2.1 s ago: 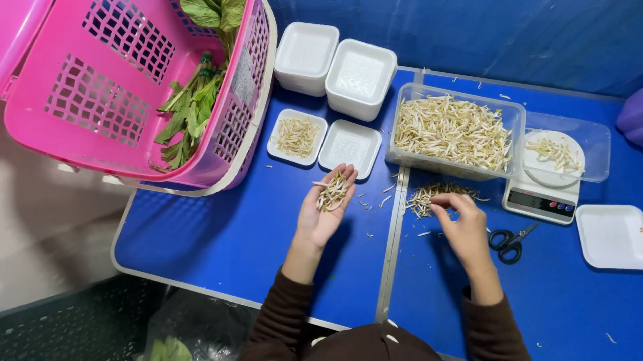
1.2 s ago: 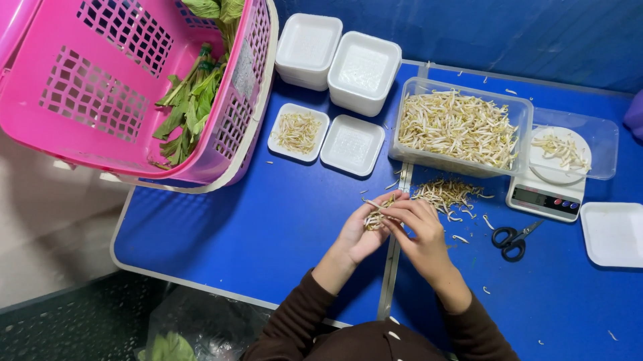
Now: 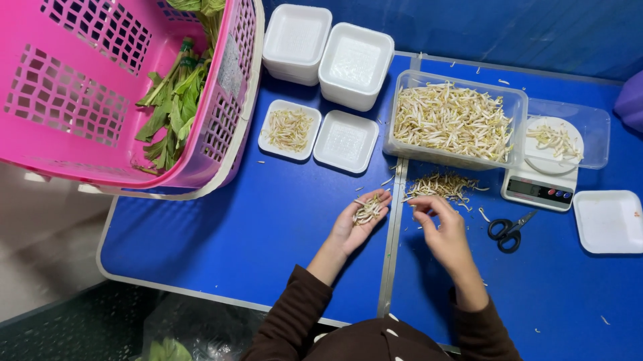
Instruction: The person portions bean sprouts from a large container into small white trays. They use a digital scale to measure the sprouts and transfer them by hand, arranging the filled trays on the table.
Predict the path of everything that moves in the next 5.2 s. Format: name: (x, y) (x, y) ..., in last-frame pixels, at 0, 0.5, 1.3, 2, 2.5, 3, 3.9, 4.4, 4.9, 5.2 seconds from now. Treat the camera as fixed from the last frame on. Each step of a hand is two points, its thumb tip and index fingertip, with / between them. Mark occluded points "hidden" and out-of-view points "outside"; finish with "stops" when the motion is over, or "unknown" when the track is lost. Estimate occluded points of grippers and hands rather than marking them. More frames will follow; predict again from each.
handful of bean sprouts: (368, 210) (375, 217) (375, 216) (374, 224) (383, 224) (411, 225) (588, 164) (572, 134) hidden hidden
left hand: (366, 199)/(382, 191) (374, 205)/(391, 200) (374, 204)/(391, 199) (380, 210)/(395, 205) (383, 210)/(402, 205) (406, 212)/(416, 196) (546, 183)/(561, 146) (337, 169)/(343, 149) (342, 176)/(352, 160) (342, 176)/(353, 162)
right hand: (414, 212)/(408, 203) (425, 200)/(428, 193) (418, 201)/(421, 195) (382, 224)/(383, 222) (413, 207)/(412, 208) (424, 201)/(411, 196) (613, 146)/(610, 134) (496, 145)/(494, 142) (396, 169)/(390, 169) (376, 196)/(380, 187)

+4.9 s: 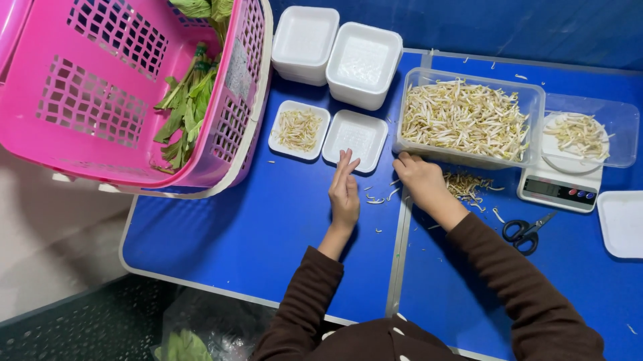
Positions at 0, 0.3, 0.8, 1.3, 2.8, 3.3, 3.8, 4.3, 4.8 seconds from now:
left hand: (351, 175)/(361, 159) (351, 175)/(362, 161) (352, 175)/(363, 164) (385, 204)/(378, 199) (405, 201)/(413, 201) stops
right hand: (408, 168)/(401, 168) (386, 195)/(390, 186) (402, 187)/(405, 187) (604, 147)/(628, 128) (434, 206)/(440, 204) (435, 213)/(440, 211) (588, 153)/(596, 147) (479, 195)/(484, 190) (486, 203)/(488, 197)

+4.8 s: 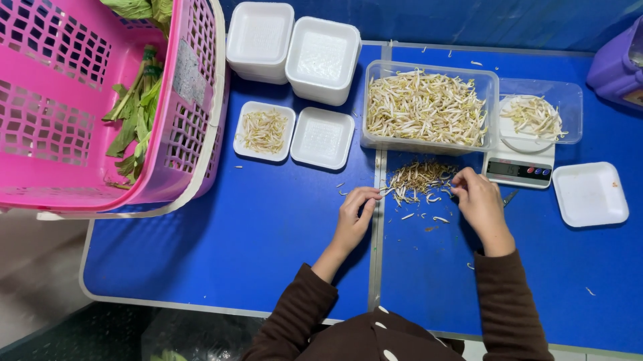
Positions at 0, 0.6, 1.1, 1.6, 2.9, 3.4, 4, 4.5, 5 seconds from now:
right hand: (453, 190)/(455, 184) (449, 192)/(452, 187) (429, 204)/(433, 201) (431, 209)/(433, 199) (498, 146)/(506, 135) (393, 202)/(393, 190) (399, 196)/(389, 186) (383, 208)/(385, 198) (387, 203)/(390, 203)

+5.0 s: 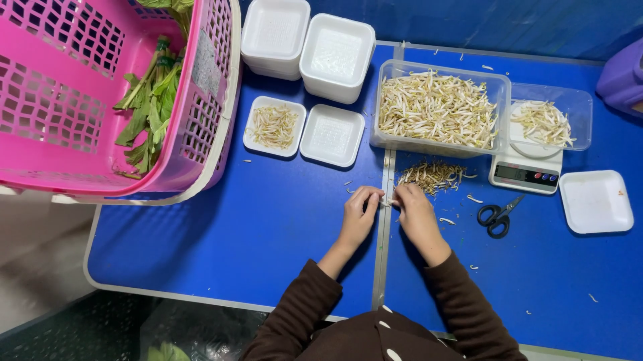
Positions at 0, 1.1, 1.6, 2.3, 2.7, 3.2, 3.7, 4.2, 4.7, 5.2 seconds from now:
right hand: (393, 202)/(397, 203) (421, 184)/(417, 185) (397, 195)/(397, 188) (380, 210)/(380, 204) (396, 199)/(393, 191) (585, 109)/(593, 104) (565, 104)/(563, 110) (552, 116)/(556, 112) (491, 135)/(490, 146) (457, 131)/(459, 113)

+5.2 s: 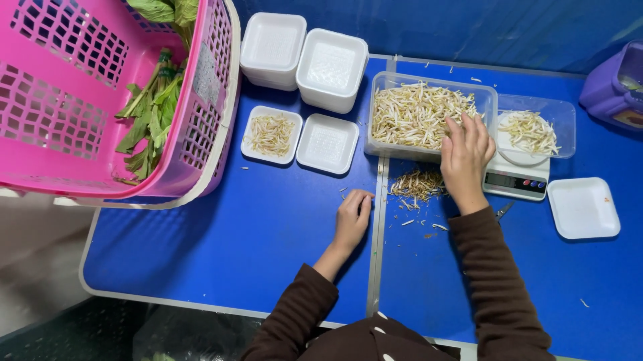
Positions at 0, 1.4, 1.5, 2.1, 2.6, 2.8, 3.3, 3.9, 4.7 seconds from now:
small bunch of bean sprouts: hidden hidden hidden (443, 126) (456, 99) (440, 109) (418, 137) (419, 154) hidden
left hand: (368, 196)/(374, 199) (468, 340)/(475, 341) (469, 342)/(475, 344) (433, 220)/(444, 223) (403, 99)/(412, 84) (419, 95)/(437, 99) (411, 111)/(428, 103) (411, 131)/(436, 113) (435, 166)/(461, 126)
right hand: (445, 137)/(447, 120) (407, 145)/(402, 128) (407, 142)/(403, 126) (437, 114)/(439, 111) (460, 95)/(460, 95) (444, 98)/(444, 98) (435, 121)/(435, 111) (468, 149)/(463, 123) (433, 139)/(422, 137)

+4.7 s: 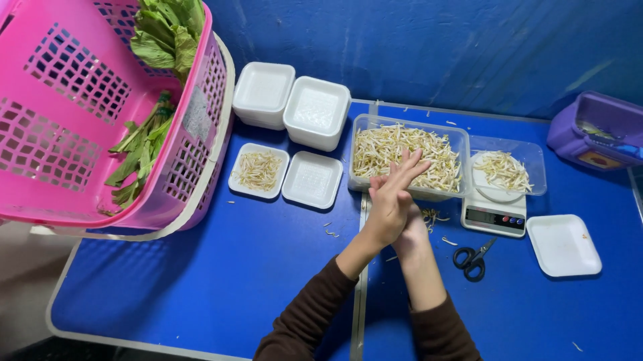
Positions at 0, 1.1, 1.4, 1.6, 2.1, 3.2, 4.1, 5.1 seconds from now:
left hand: (406, 196)/(431, 161) (324, 167)/(370, 141) (323, 164)/(369, 137) (368, 163)/(388, 141) (396, 170)/(398, 150) (403, 173)/(400, 155) (403, 173)/(399, 153) (390, 172)/(394, 157)
right hand: (413, 174)/(402, 172) (529, 121)/(520, 119) (439, 167)/(437, 158) (422, 167)/(421, 159) (407, 170)/(407, 154) (426, 161)/(427, 141) (518, 198)/(515, 195) (414, 162)/(411, 155)

